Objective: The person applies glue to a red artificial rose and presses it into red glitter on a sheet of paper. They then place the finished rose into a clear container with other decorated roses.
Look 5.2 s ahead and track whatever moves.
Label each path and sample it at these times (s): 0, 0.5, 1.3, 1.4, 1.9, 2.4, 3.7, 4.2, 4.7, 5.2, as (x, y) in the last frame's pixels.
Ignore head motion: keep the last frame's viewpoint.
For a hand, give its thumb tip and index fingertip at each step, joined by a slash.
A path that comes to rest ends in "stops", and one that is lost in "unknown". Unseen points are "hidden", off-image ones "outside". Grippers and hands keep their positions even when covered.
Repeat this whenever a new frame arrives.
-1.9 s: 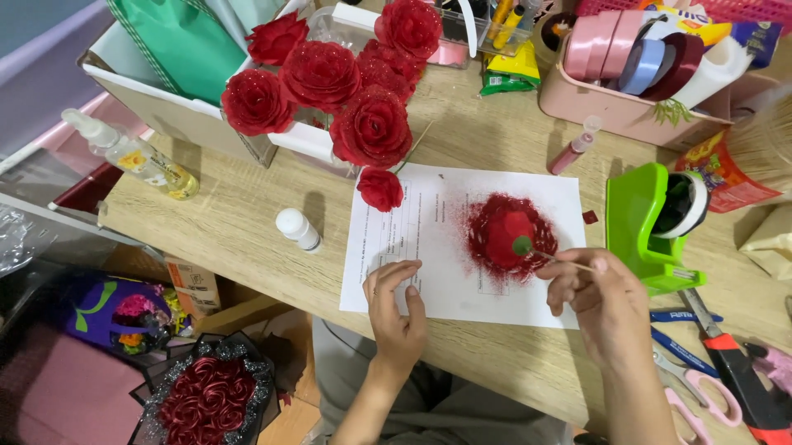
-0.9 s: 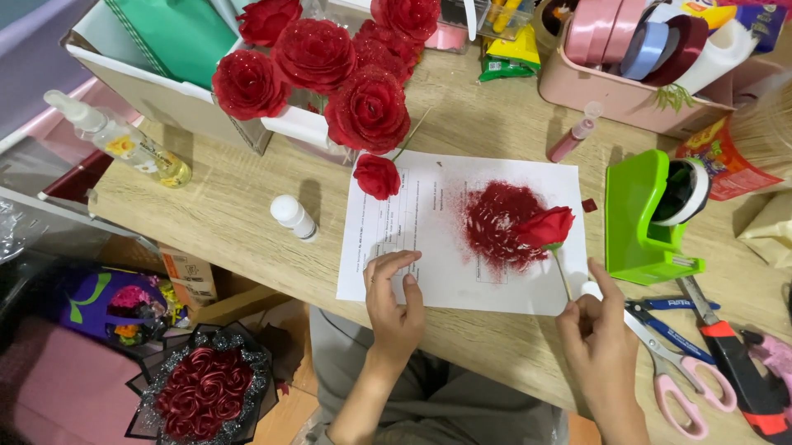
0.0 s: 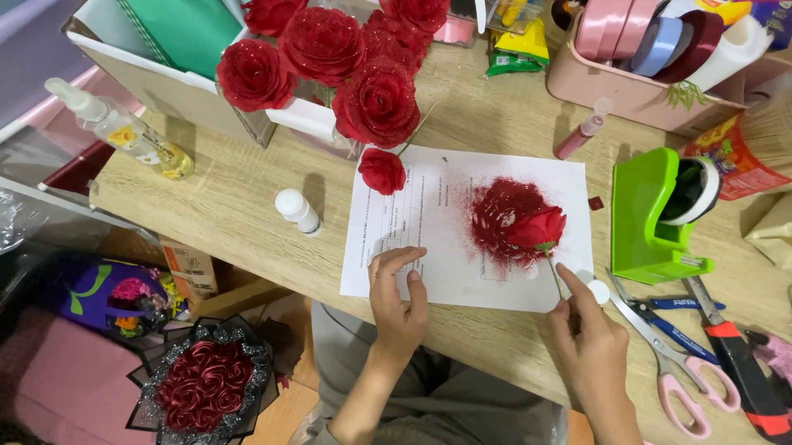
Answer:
red artificial rose on a stick: (537, 229) (547, 235) (541, 244) (539, 244) (521, 237) (498, 236) (565, 260) (596, 267) (511, 219) (554, 255)
left hand: (412, 272)/(418, 253) (499, 291)/(511, 282) (540, 294)/(536, 304) (541, 292)/(539, 304) (525, 292)/(522, 304) (518, 288)/(516, 295) (539, 328)/(532, 337) (543, 343)/(541, 358) (503, 296)/(516, 299) (477, 306)/(471, 268)
right hand: (566, 307)/(562, 271) (559, 319)/(571, 306) (546, 326)/(559, 307) (551, 328)/(547, 301) (537, 322)/(527, 294) (520, 315)/(513, 323) (544, 307)/(535, 317) (562, 314)/(551, 329) (523, 314)/(518, 305) (501, 292)/(500, 284)

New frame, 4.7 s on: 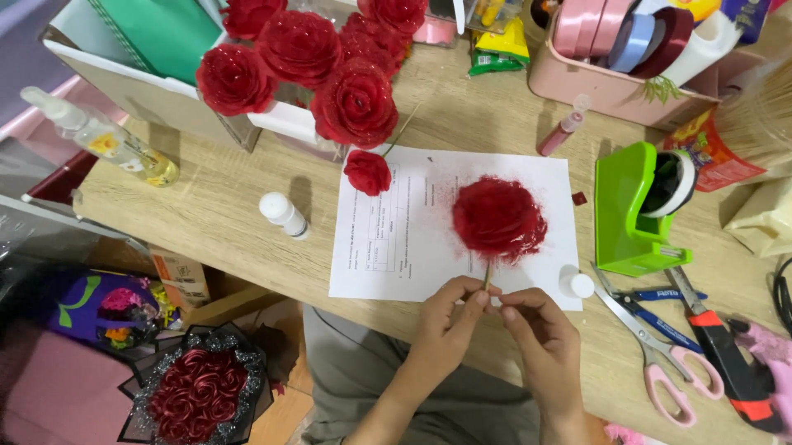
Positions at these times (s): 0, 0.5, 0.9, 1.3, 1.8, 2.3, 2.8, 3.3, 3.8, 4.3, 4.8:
red artificial rose on a stick: (493, 218) (534, 253) (454, 277) (207, 203) (214, 79) (229, 82) (204, 39) outside outside (232, 15) (232, 15)
left hand: (486, 293)/(499, 295) (461, 304)/(454, 267) (435, 306)/(440, 293) (264, 216)/(261, 220) (252, 105)/(256, 102) (271, 105)/(260, 139) (252, 78)/(243, 114) (236, 0)/(241, 17) (263, 38)/(268, 40) (209, 53)/(227, 40) (354, 232)/(358, 215)
right hand: (508, 310)/(503, 302) (487, 290)/(486, 282) (450, 306)/(447, 289) (474, 307)/(462, 302) (484, 315)/(471, 308) (475, 317)/(464, 312) stops

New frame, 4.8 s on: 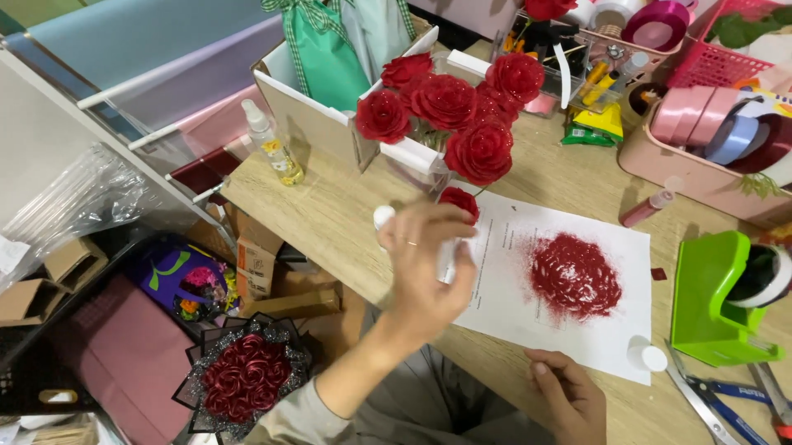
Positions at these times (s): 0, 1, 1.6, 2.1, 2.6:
red artificial rose on a stick: (459, 204) (452, 330) (392, 358) (344, 381) (183, 370)
left hand: (466, 248)/(473, 235) (448, 380)/(460, 350) unknown

